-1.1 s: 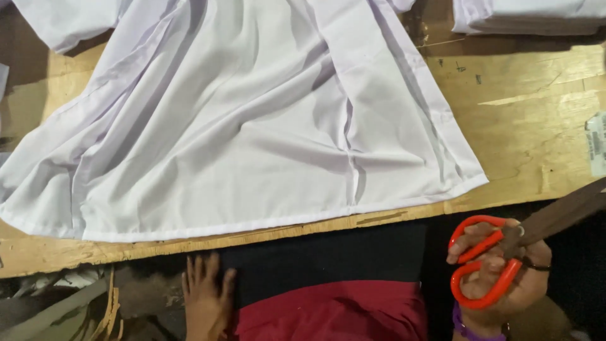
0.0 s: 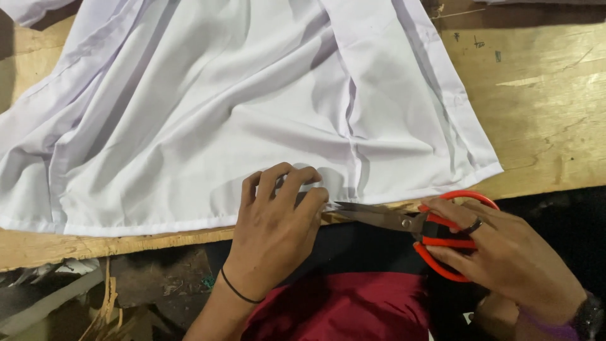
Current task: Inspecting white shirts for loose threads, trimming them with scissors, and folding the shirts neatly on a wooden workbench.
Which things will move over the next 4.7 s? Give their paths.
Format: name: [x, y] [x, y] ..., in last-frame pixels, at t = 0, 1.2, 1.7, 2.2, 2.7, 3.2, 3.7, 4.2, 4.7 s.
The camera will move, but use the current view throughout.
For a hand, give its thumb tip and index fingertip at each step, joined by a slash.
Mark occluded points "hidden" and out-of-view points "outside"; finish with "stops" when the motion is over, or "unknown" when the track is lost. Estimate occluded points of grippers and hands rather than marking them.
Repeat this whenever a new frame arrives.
red-handled scissors: [413, 224] [405, 215] [409, 219] [406, 218] [406, 216] [397, 215] [392, 216] [428, 262] [442, 178]
left hand: [307, 198]/[317, 202] [308, 192]/[317, 198] [316, 196]/[317, 200] [312, 193]/[317, 197] [301, 196]/[319, 196] [307, 195]/[320, 198] [317, 203]/[324, 206] [258, 276]/[246, 248] [233, 271]/[221, 248]
right hand: [432, 252]/[431, 196] [423, 242]/[417, 195] [428, 245]/[423, 197] [429, 246]/[422, 196] [429, 247]/[421, 195] [422, 243]/[411, 192] [414, 244]/[405, 197] [429, 246]/[422, 258] [444, 167]/[441, 172]

